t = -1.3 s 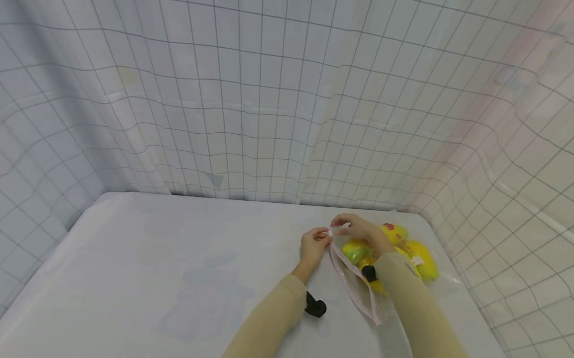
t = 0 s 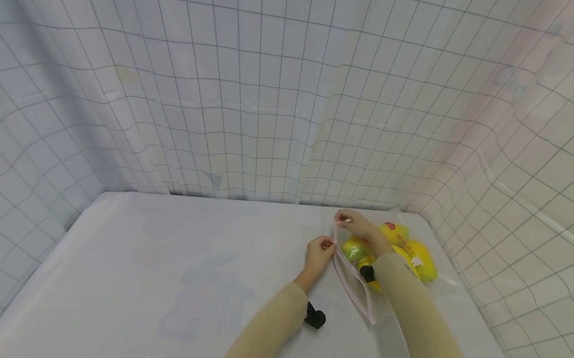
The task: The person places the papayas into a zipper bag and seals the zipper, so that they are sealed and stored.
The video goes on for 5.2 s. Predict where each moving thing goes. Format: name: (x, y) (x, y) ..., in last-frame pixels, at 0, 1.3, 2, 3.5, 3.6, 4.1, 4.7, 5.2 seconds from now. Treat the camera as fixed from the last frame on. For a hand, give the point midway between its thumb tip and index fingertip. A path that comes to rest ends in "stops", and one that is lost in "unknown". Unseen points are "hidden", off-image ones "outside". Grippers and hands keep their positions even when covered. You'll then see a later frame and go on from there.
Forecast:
left hand: (327, 244) (334, 268) (342, 289) (333, 273) (329, 259) (330, 250) stops
right hand: (328, 223) (331, 219) (334, 212) (332, 209) (331, 209) (330, 210) (360, 205) (403, 223)

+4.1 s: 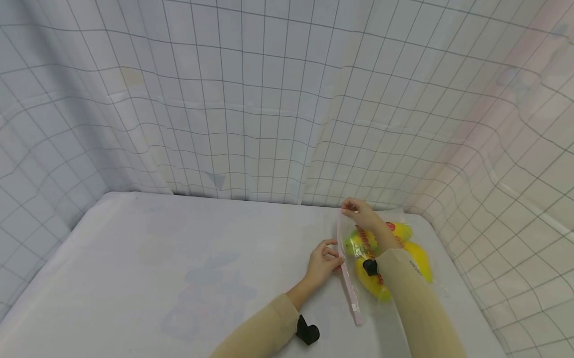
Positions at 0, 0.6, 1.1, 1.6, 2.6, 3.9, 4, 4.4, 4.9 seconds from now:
clear zipper bag of papayas: (387, 261) (385, 260) (385, 259) (385, 260) (380, 260) (309, 267) (304, 268) (290, 270) (276, 274)
left hand: (332, 251) (330, 253) (329, 252) (329, 253) (324, 250) (254, 248) (250, 249) (235, 250) (220, 254)
right hand: (332, 211) (362, 206) (406, 224) (414, 241) (404, 246) (338, 261) (334, 262) (319, 267) (307, 271)

